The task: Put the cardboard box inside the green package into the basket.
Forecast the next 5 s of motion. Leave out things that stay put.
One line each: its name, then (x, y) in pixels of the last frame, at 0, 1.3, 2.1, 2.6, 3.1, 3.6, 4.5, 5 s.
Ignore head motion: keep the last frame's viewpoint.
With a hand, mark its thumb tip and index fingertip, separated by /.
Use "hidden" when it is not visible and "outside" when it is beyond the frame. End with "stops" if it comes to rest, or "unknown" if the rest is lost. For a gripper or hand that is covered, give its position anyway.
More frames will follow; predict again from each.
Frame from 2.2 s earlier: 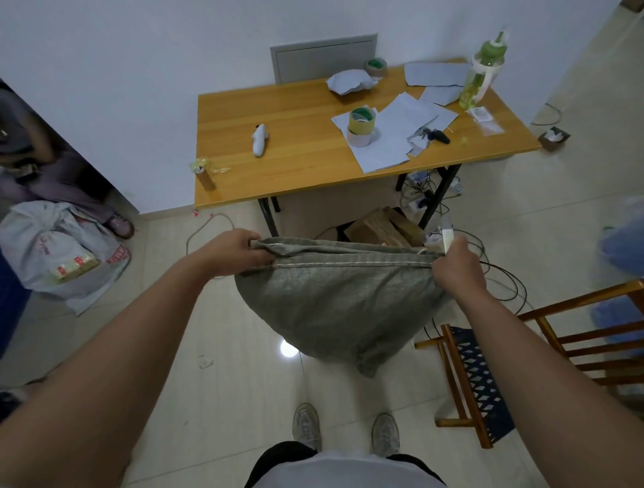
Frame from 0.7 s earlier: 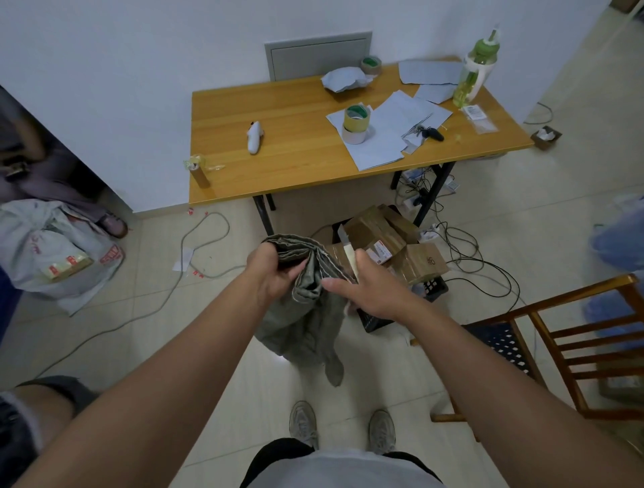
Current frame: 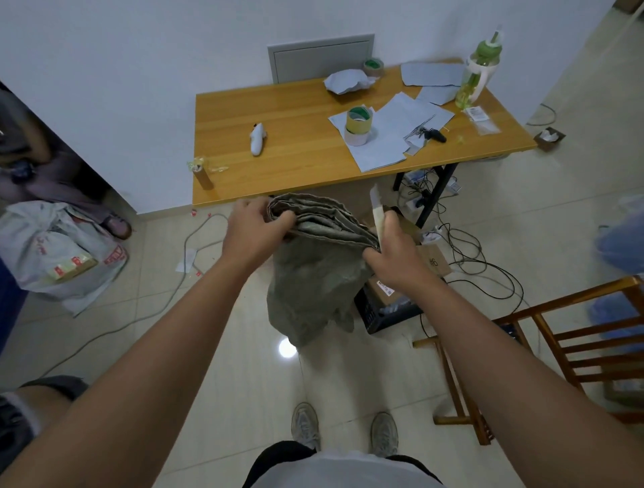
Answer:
green woven sack: (315, 267) (345, 276) (331, 263) (348, 287) (337, 300) (327, 284) (328, 309) (331, 304)
small white-handled knife: (378, 215) (430, 184) (425, 178) (411, 192) (387, 215) (385, 218) (365, 227) (390, 201)
left hand: (290, 213)/(282, 210) (316, 209)/(322, 202) (297, 191)/(311, 179) (323, 263)/(330, 243) (328, 241)/(338, 219) (314, 246)/(323, 237) (327, 281)/(320, 267) (319, 273)/(329, 254)
right hand: (366, 248)/(379, 235) (393, 206)/(413, 200) (392, 199)/(398, 191) (393, 201)/(401, 208) (362, 258)/(381, 239) (360, 254)/(377, 238) (346, 270)/(363, 246) (394, 211)/(387, 220)

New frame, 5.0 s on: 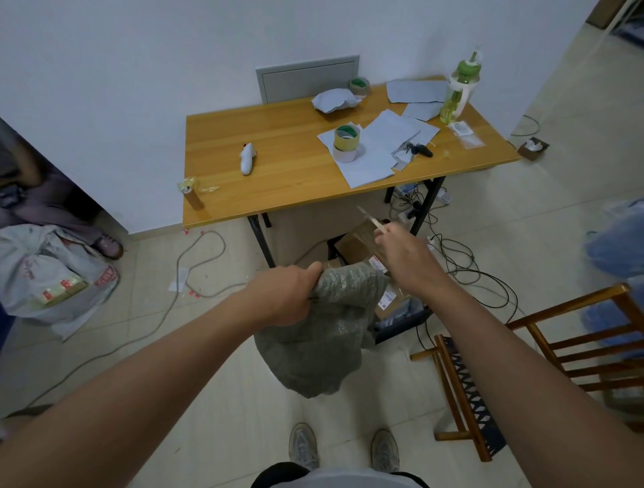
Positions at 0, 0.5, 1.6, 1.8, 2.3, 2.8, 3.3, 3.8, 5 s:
green woven sack: (320, 327) (316, 318) (326, 321) (326, 322) (323, 319) (330, 313) (336, 313) (335, 309) (334, 296)
small white-handled knife: (375, 222) (376, 225) (354, 249) (346, 258) (358, 239) (361, 246) (368, 241) (357, 243) (404, 223)
left hand: (308, 296)/(318, 276) (320, 288)/(324, 267) (312, 294)/(320, 265) (311, 315)/(317, 263) (325, 309)/(325, 255) (325, 297)/(337, 263) (327, 297)/(333, 277) (332, 314)/(344, 276) (322, 231)/(349, 258)
right hand: (379, 233)/(373, 242) (361, 243)/(371, 245) (339, 308)/(358, 278) (331, 300)/(351, 274) (351, 291)/(369, 263) (357, 311)/(367, 267) (357, 294)/(372, 259) (356, 287)/(369, 257) (374, 253)/(402, 238)

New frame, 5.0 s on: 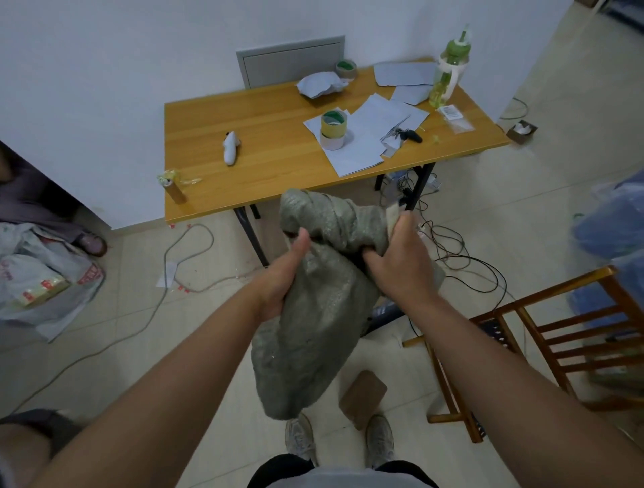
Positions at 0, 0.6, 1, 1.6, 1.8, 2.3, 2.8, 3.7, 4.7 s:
green woven sack: (322, 292) (312, 284) (328, 284) (314, 291) (314, 282) (333, 275) (333, 278) (320, 271) (323, 297)
small white-handled knife: (393, 213) (372, 222) (387, 203) (388, 223) (373, 220) (411, 175) (402, 181) (384, 180) (361, 226)
left hand: (307, 225)/(337, 252) (325, 244)/(322, 228) (328, 288)/(324, 276) (311, 261)/(312, 242) (323, 262)/(322, 239) (294, 286)/(311, 289) (329, 306)/(336, 286) (317, 293)/(320, 276) (317, 234)/(337, 242)
right hand: (363, 246)/(391, 230) (336, 276)/(363, 242) (356, 248)/(380, 227) (348, 261)/(371, 236) (336, 279)/(362, 234) (373, 237)/(375, 201) (355, 225)/(377, 198) (348, 229)/(364, 197) (328, 263)/(355, 238)

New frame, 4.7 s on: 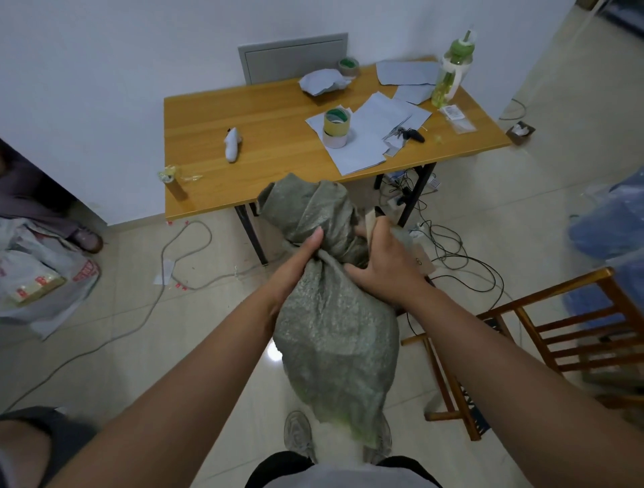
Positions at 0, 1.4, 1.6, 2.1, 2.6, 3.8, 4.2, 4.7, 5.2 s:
green woven sack: (332, 297) outside outside outside outside outside outside outside outside
small white-handled knife: (370, 226) outside outside outside outside outside outside outside outside
left hand: (327, 233)/(347, 242) (593, 449)/outside outside outside outside outside outside outside outside
right hand: (337, 263)/(364, 238) outside outside outside outside outside outside outside outside

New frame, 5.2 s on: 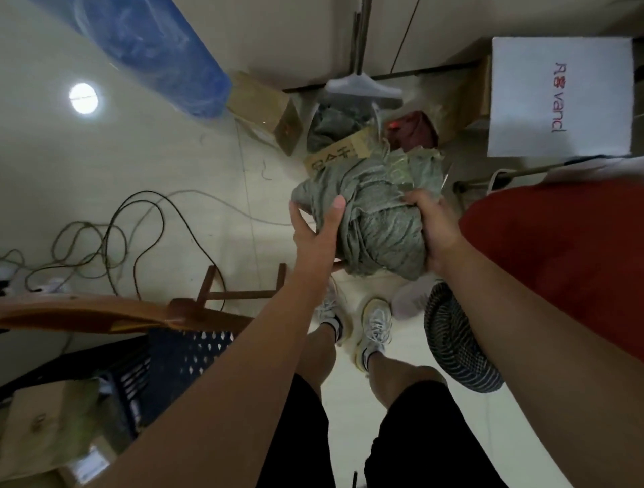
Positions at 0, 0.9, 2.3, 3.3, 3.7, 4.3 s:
green woven sack: (374, 211) (371, 225) (368, 206) (366, 201) (366, 202) (348, 211)
small white-handled knife: (445, 179) (406, 204) (382, 200) (387, 196) (384, 205) (384, 205)
left hand: (343, 197)/(297, 195) (363, 222)/(358, 221) (366, 219)/(346, 195) (366, 217)/(353, 200) (362, 222)/(355, 213) (361, 236)/(352, 221)
right hand: (400, 197)/(394, 194) (383, 213)/(376, 215) (366, 210)/(384, 206) (364, 206)/(386, 203) (378, 212)/(383, 212) (382, 210)/(381, 216)

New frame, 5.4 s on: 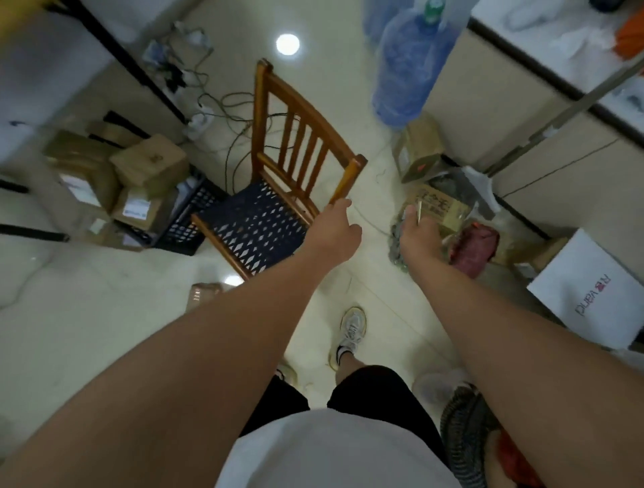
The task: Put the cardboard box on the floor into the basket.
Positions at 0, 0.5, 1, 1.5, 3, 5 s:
small white-handled knife: (419, 211) (220, 231) (72, 273) (112, 254) (190, 280) (149, 232)
small plain brown cardboard box: (203, 296) (203, 296) (203, 296) (203, 296) (187, 306) (131, 226)
left hand: (355, 226)/(350, 204) (157, 282)/(157, 266) (29, 332)/(24, 316) (54, 305)/(55, 300) (172, 313)/(181, 314) (91, 232)/(84, 233)
right hand: (415, 206)/(407, 220) (205, 243)/(225, 244) (54, 280)/(79, 295) (102, 263)/(126, 266) (185, 284)/(194, 283) (137, 239)/(152, 240)

